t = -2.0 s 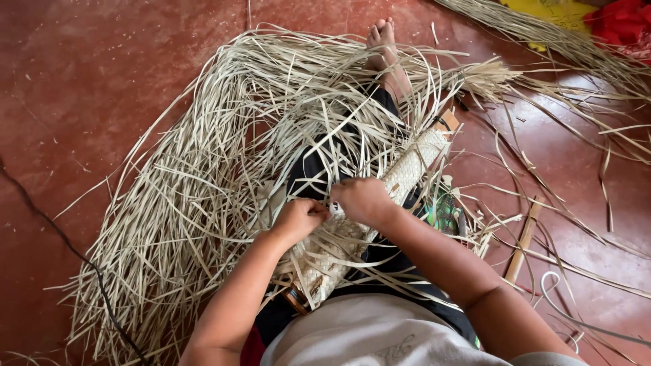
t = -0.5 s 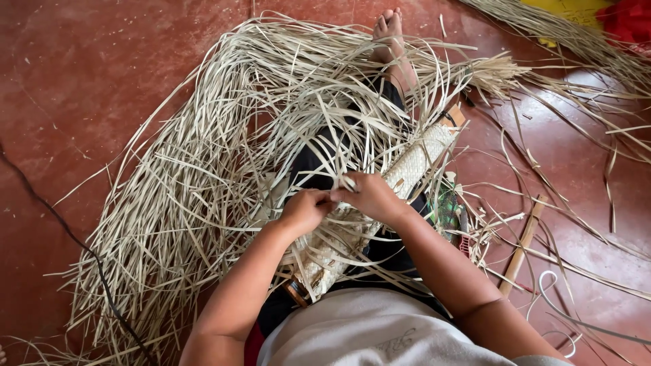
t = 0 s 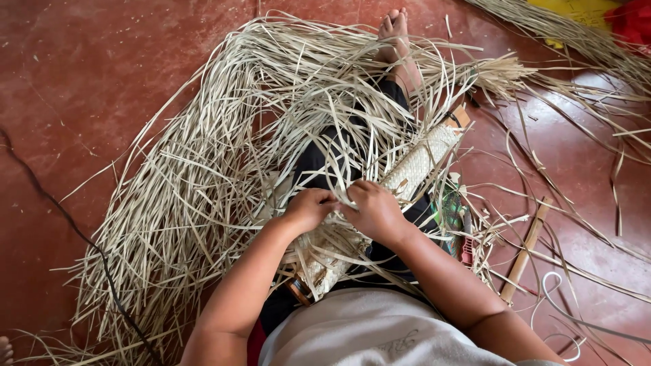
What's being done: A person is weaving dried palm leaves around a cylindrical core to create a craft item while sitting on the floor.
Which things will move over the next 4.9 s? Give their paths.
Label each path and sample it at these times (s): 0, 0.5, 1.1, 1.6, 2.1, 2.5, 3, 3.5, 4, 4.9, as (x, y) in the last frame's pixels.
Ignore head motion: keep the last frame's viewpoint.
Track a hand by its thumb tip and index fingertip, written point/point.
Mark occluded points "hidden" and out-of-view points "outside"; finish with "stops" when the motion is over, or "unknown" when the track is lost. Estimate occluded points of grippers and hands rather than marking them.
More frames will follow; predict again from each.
rolled woven palm-leaf mat: (374, 208) (375, 210) (373, 208) (377, 195) (374, 198) (374, 199) (375, 198) (373, 195) stops
left hand: (335, 207)/(335, 210) (337, 205)/(335, 209) (339, 206)/(332, 211) (337, 197)/(332, 204) (340, 199)/(330, 203) (339, 206)/(339, 200) (336, 206)/(336, 202) (330, 200)/(328, 200) (334, 197)/(329, 202) (341, 195)/(328, 198)
right hand: (342, 205)/(350, 202) (339, 223)/(349, 220) (345, 213)/(354, 206) (353, 202)/(363, 194) (350, 192)/(360, 185) (358, 207)/(363, 205) (351, 203)/(357, 186) (342, 171)/(353, 163) (348, 188)/(351, 183) (358, 199)/(365, 195)

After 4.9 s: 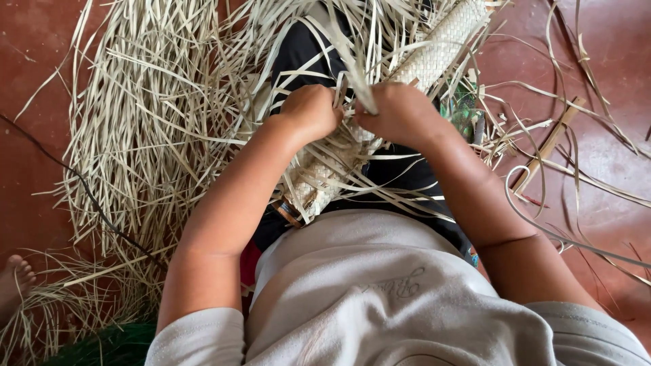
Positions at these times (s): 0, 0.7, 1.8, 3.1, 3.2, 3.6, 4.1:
left hand: (341, 114)/(326, 118) (337, 115)/(328, 119) (342, 107)/(344, 102) (345, 112)/(345, 105) (346, 110)/(356, 93) (348, 107)/(350, 106) (353, 108)/(346, 110)
right hand: (361, 117)/(370, 112) (357, 64)/(368, 57) (354, 121)/(368, 120) (375, 65)/(376, 53) (376, 91)/(382, 72) (368, 94)/(371, 89) (369, 121)/(371, 109)

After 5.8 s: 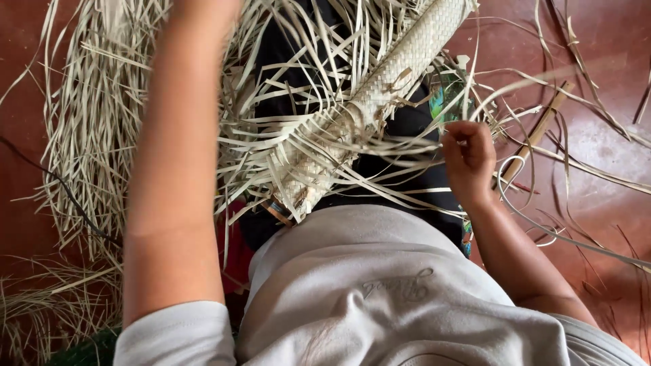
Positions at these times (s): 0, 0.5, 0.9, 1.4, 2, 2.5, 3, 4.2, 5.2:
single dried palm strip: hidden hidden (327, 88) (321, 70) (290, 80) (273, 108) (308, 107) hidden hidden
left hand: outside/(273, 2) (372, 145)/(372, 127) (371, 145)/(371, 128) (360, 108)/(339, 117) (210, 157)/(202, 152) (280, 146)/(276, 127) (308, 111)/(305, 110) (302, 112)/(301, 107) (305, 104)/(303, 108)
right hand: (446, 137)/(448, 129) (351, 91)/(338, 91) (338, 94)/(334, 95) (363, 71)/(358, 87) (445, 4)/(444, 1) (352, 92)/(347, 85) (334, 93)/(339, 93) (310, 95)/(319, 93) (307, 137)/(317, 131)

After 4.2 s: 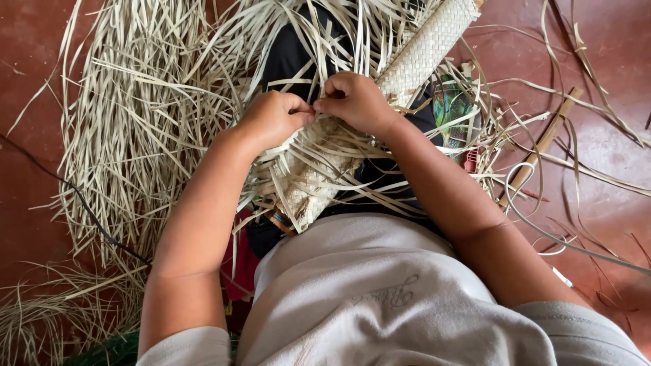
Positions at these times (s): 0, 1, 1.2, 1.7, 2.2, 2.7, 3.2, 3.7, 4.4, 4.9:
rolled woven palm-leaf mat: (372, 114) (368, 114) (364, 113) (366, 114) (365, 115) (363, 113) (361, 110) stops
left hand: (310, 123)/(308, 118) (313, 115)/(311, 119) (308, 115)/(309, 118) (314, 116)/(311, 119) (308, 119)/(307, 116) (313, 116)/(316, 115) (319, 106)/(317, 112) (312, 105)/(312, 113) (319, 107)/(315, 111) (316, 107)/(316, 105)
right hand: (318, 107)/(326, 104) (314, 148)/(324, 142) (324, 135)/(330, 133) (330, 126)/(338, 122) (323, 74)/(334, 65) (336, 105)/(347, 105) (334, 126)/(346, 121) (353, 91)/(348, 85) (329, 45)/(344, 44) (338, 103)/(351, 93)

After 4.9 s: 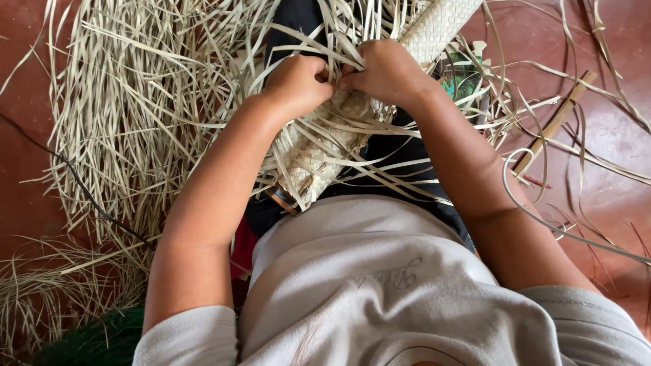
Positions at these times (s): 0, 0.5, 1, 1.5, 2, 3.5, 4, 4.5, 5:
left hand: (325, 91)/(325, 89) (325, 93)/(331, 86) (329, 88)/(323, 92) (337, 87)/(330, 88) (336, 88)/(327, 88) (340, 91)/(329, 94) (333, 84)/(326, 87) (340, 86)/(333, 85) (348, 85)/(333, 88)
right hand: (347, 87)/(361, 77) (357, 80)/(360, 68) (346, 86)/(352, 84) (355, 101)/(358, 96) (360, 109)/(385, 109) (379, 17)/(375, 20) (361, 81)/(366, 78) (363, 87)/(364, 79) (378, 92)/(389, 81)

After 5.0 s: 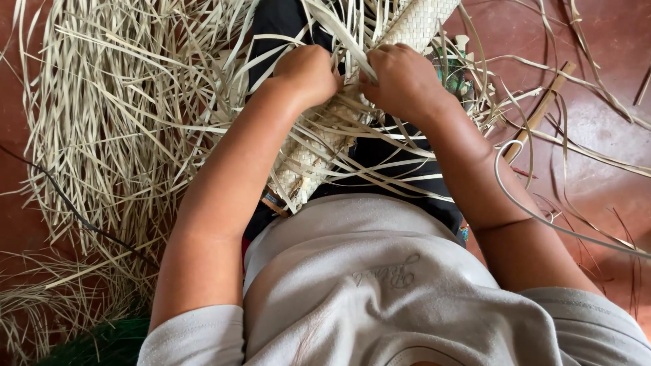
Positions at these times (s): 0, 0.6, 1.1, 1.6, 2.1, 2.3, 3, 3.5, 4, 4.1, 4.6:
rolled woven palm-leaf mat: (358, 91) (359, 90) (357, 90) (358, 89) (355, 93) (356, 93) (359, 94) (361, 105) (364, 103) (366, 105) (357, 104)
left hand: (333, 81)/(318, 84) (337, 84)/(322, 84) (329, 79)/(324, 78) (333, 83)/(335, 81) (340, 84)/(325, 85) (337, 79)/(328, 84) (338, 67)/(333, 68) (377, 18)/(369, 19) (360, 25)/(356, 4) (353, 36)/(348, 7) (364, 148)/(373, 133)
right hand: (363, 87)/(374, 75) (361, 79)/(360, 66) (373, 23)/(372, 6) (357, 69)/(358, 62) (366, 102)/(358, 92) (395, 75)/(389, 57) (347, 108)/(366, 76) (357, 145)/(364, 99) (447, 129)/(446, 116) (423, 97)/(419, 89) (357, 83)/(354, 83)

